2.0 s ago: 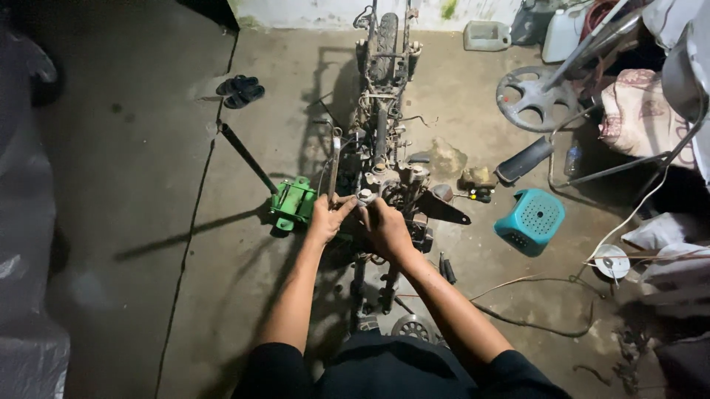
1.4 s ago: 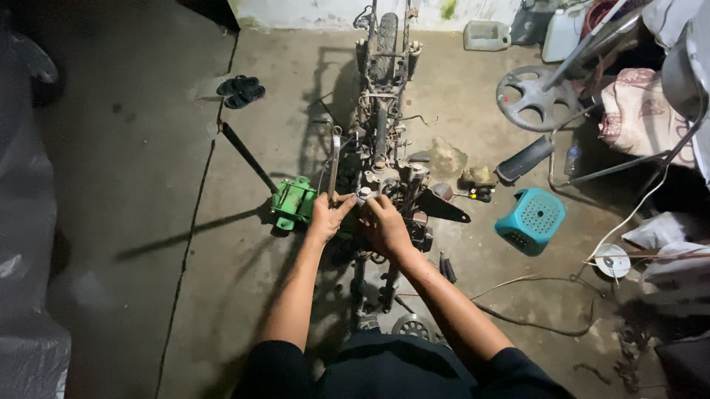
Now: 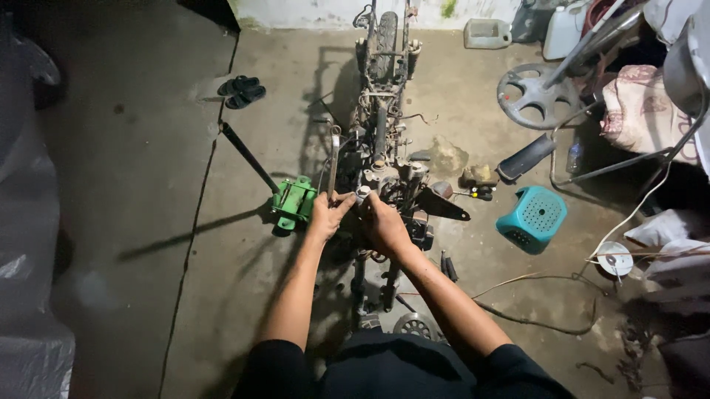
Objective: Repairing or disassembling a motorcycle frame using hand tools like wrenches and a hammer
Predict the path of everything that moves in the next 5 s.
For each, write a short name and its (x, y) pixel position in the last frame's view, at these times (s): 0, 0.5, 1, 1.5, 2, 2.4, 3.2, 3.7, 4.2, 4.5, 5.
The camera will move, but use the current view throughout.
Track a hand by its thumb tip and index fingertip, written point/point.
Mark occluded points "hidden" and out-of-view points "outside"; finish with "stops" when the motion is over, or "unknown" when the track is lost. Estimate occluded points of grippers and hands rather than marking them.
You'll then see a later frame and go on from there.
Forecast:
metal ring wrench: (333, 166) (335, 166) (396, 161) (636, 210) outside outside outside outside outside (656, 284) (526, 312)
cream power strip: hidden hidden hidden outside outside outside outside (589, 207) stops
left hand: (354, 196)/(339, 201) (355, 197)/(346, 203) (403, 197)/(393, 196) (635, 257)/(624, 250) outside outside outside outside outside outside outside
right hand: (363, 216)/(364, 205) (371, 229)/(374, 210) (459, 216)/(451, 205) (638, 262)/(621, 258) outside outside outside outside outside (650, 254)/(630, 255) (518, 271)/(502, 276)

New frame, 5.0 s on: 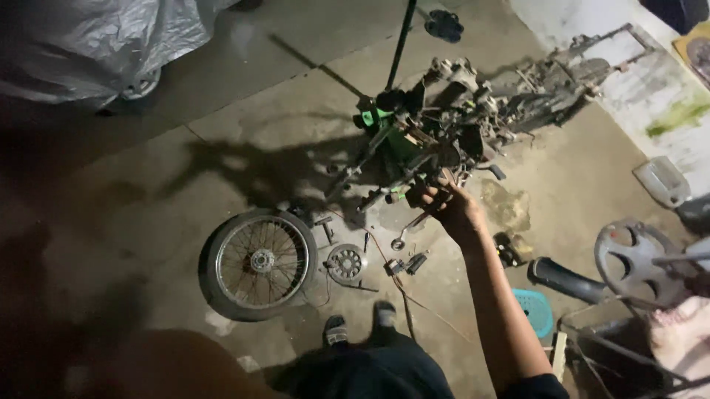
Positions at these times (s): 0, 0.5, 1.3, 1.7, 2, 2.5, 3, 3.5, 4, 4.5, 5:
metal ring wrench: (424, 215) (443, 164) (481, 150) (479, 183) (458, 184) (466, 180) (458, 178) (457, 179) (453, 177) (398, 139) (382, 138)
motorcycle front fork assembly: (433, 127) (433, 127) (433, 127) (439, 130) (427, 127) (433, 130) (434, 126) (429, 124) (426, 121) (418, 105) (413, 105)
left hand: (343, 211)/(349, 196) (321, 175)/(318, 163) (421, 106)/(405, 93) (417, 115)/(408, 112) (392, 95)/(394, 96) (409, 110)/(398, 111) (456, 80)/(442, 71) (449, 85)/(434, 76) (443, 84)/(434, 71) (433, 80)/(432, 72) (397, 85)/(404, 84)
right hand: (451, 181)/(439, 178) (467, 132)/(457, 131) (504, 128)/(493, 127) (482, 144)/(479, 154) (459, 158)/(457, 170) (467, 159)/(467, 165) (461, 163)/(461, 166) (463, 162)/(461, 166) (458, 159)/(458, 161) (383, 125)/(399, 113) (371, 122)/(371, 115)

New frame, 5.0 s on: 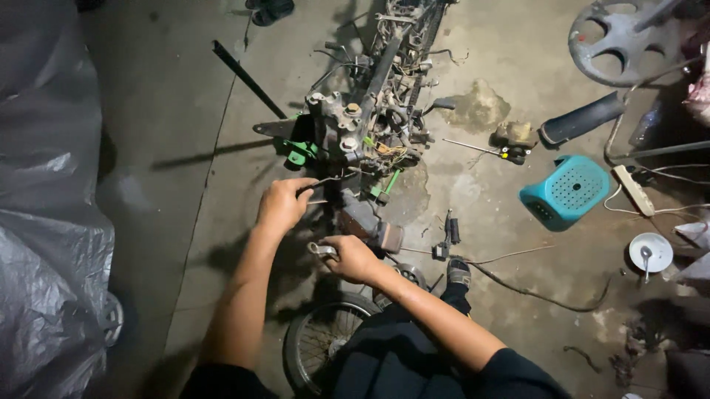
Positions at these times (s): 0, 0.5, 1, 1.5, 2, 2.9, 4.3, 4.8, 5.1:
metal ring wrench: (349, 258) (400, 248) (449, 242) (458, 241) (467, 201) (427, 139) (442, 154) (435, 153) (442, 147)
motorcycle front fork assembly: (336, 172) (348, 176) (359, 172) (368, 173) (374, 172) (363, 152) (366, 152) (365, 159) (365, 158)
left hand: (309, 193)/(314, 183) (328, 198)/(333, 186) (394, 196)/(389, 180) (412, 192)/(401, 173) (441, 194)/(419, 174) (320, 116)/(325, 136) (346, 140)/(322, 155) (329, 140)/(322, 163) (323, 140)/(322, 157)
right hand: (326, 258)/(318, 246) (371, 250)/(367, 241) (422, 239)/(421, 236) (433, 235)/(436, 241) (440, 164)/(438, 167) (391, 111)/(399, 130) (398, 111)/(408, 135) (414, 120)/(402, 116) (417, 114)/(414, 131)

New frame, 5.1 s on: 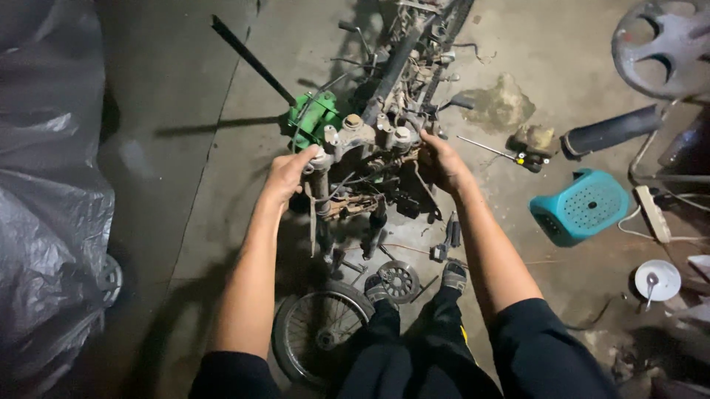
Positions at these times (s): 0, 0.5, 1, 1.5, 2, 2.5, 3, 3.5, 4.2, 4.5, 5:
metal ring wrench: (444, 172) (467, 181) (468, 203) (416, 260) (406, 258) (411, 215) (394, 196) (404, 201) (399, 199) (405, 201) (446, 207)
motorcycle front fork assembly: (355, 180) (355, 180) (354, 181) (343, 197) (339, 194) (339, 195) (340, 189) (339, 183) (339, 185) (337, 184) (344, 182)
left hand: (314, 150)/(313, 166) (310, 150)/(309, 165) (331, 175)/(320, 167) (348, 214)/(340, 206) (337, 211)/(332, 208) (336, 210)/(336, 204) (342, 209)/(337, 204) (355, 207)/(349, 205) (343, 205)/(338, 201) (349, 206)/(343, 201) (370, 202)/(365, 201)
right hand: (420, 132)/(416, 149) (433, 164)/(438, 153) (436, 185)/(437, 178) (383, 253)/(394, 231) (357, 253)/(379, 234) (360, 199)/(383, 176) (363, 188)/(373, 168) (377, 186)/(391, 176) (360, 186)/(384, 179) (364, 185)/(387, 178) (411, 176)/(419, 162)

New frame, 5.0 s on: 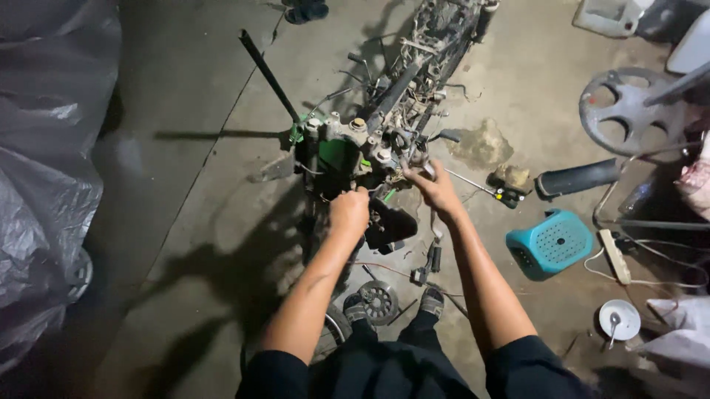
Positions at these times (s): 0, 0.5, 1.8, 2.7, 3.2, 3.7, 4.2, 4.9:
metal ring wrench: (433, 202) (416, 133) (406, 220) (375, 217) (405, 225) (410, 223) (390, 221) (386, 224)
left hand: (365, 198)/(360, 197) (369, 204)/(369, 207) (361, 184)/(339, 172) (355, 181)/(331, 162) (361, 183)/(333, 165) (361, 177)/(338, 168) (358, 175)/(339, 170) (347, 178)/(335, 176)
right hand: (405, 171)/(412, 162) (391, 126)/(386, 119) (388, 215)/(385, 209) (350, 209)/(348, 193) (408, 208)/(394, 221) (424, 213)/(411, 218) (408, 214)/(390, 212) (379, 242)/(379, 225)

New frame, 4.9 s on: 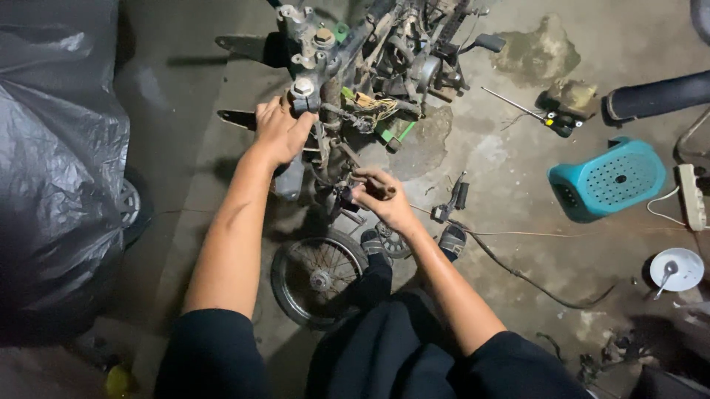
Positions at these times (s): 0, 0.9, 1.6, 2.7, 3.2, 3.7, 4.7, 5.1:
metal ring wrench: (364, 171) (416, 193) (416, 164) (465, 102) (463, 100) (465, 101) (426, 165) (428, 177)
motorcycle front fork assembly: (305, 116) (307, 121) (316, 119) (351, 113) (345, 110) (345, 113) (355, 112) (348, 114)
left hand: (312, 113)/(302, 111) (286, 152)/(289, 147) (382, 171)/(346, 151) (373, 183)/(370, 170) (367, 156)/(356, 139) (364, 128)/(360, 137) (359, 140)/(363, 136) (354, 153)/(355, 139)
right hand: (354, 193)/(357, 171) (406, 214)/(405, 198) (389, 160)/(399, 166) (432, 128)/(456, 111) (429, 129)/(454, 114) (429, 130)/(455, 115) (416, 142)/(411, 146) (418, 153)/(415, 157)

